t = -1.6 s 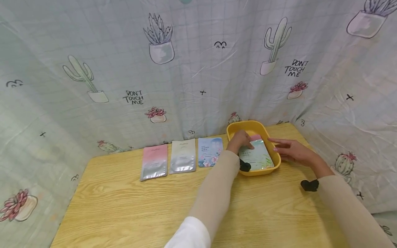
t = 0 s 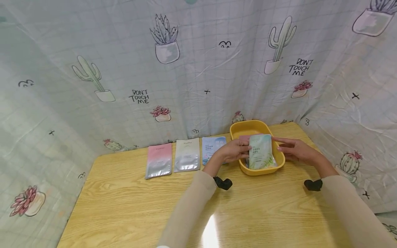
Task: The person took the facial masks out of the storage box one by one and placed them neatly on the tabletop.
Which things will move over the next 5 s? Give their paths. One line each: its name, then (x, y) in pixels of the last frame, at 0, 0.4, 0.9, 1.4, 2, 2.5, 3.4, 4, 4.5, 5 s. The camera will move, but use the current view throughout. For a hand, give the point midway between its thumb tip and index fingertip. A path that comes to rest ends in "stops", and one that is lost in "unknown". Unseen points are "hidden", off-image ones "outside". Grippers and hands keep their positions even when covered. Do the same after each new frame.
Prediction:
green facial mask packet: (261, 152) (261, 152) (261, 150) (257, 143) (229, 150) (207, 154) (176, 166) (164, 185) (164, 206) (158, 206)
left hand: (252, 149) (255, 151) (252, 146) (243, 139) (217, 148) (193, 155) (165, 161) (153, 179) (152, 199) (148, 199)

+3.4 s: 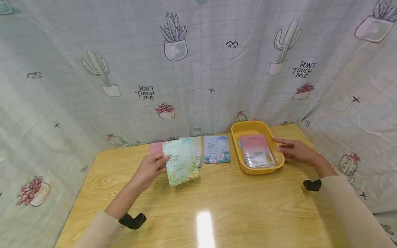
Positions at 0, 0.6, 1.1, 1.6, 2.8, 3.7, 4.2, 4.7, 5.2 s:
green facial mask packet: (181, 161) (169, 179) (168, 200) (162, 200) (160, 197) (164, 195) stops
pink and silver facial mask packet: (257, 152) (257, 152) (257, 152) (257, 152) (257, 152) (257, 152) (257, 152) (257, 152) (268, 152)
left hand: (169, 157) (157, 174) (155, 194) (151, 194) (146, 192) (181, 159) (239, 142) (256, 134) (252, 133)

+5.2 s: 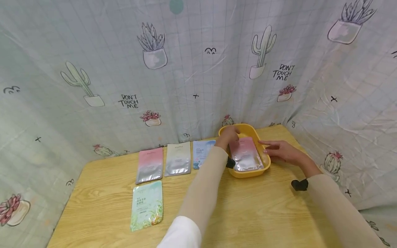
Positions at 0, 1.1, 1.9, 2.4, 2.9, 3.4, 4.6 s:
pink and silver facial mask packet: (246, 154) (246, 155) (246, 153) (246, 152) (248, 152) (247, 154) (238, 143)
left hand: (238, 136) (243, 140) (250, 137) (241, 153) (238, 154) (239, 159) (224, 143)

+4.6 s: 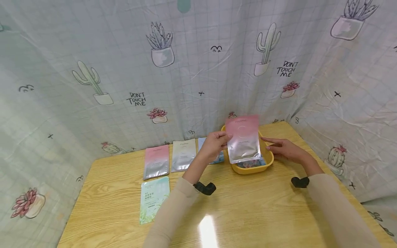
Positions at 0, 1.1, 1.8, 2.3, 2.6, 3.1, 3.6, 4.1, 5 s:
pink and silver facial mask packet: (243, 139) (179, 155) (169, 174) (173, 181) (171, 181) (174, 182) (178, 183) (182, 181) (185, 180)
left hand: (230, 138) (180, 157) (169, 178) (171, 186) (172, 187) (172, 187) (171, 189) (174, 184) (165, 182)

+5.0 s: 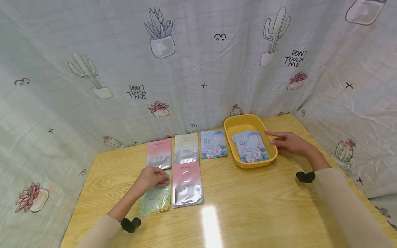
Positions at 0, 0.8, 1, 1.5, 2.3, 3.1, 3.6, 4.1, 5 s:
left hand: (167, 178) (213, 147) (228, 138) (245, 124) (246, 134) (254, 132) (253, 134) (250, 139) (239, 136)

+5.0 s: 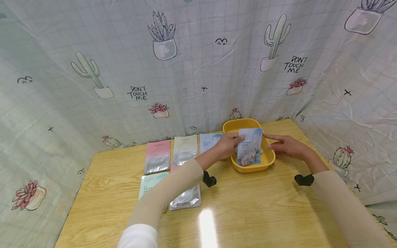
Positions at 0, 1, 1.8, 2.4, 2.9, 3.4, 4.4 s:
blue floral facial mask packet: (249, 147) (240, 132) (207, 134) (201, 141) (203, 157) (214, 170) (217, 178)
left hand: (239, 139) (224, 128) (195, 127) (190, 133) (196, 146) (205, 156) (205, 171)

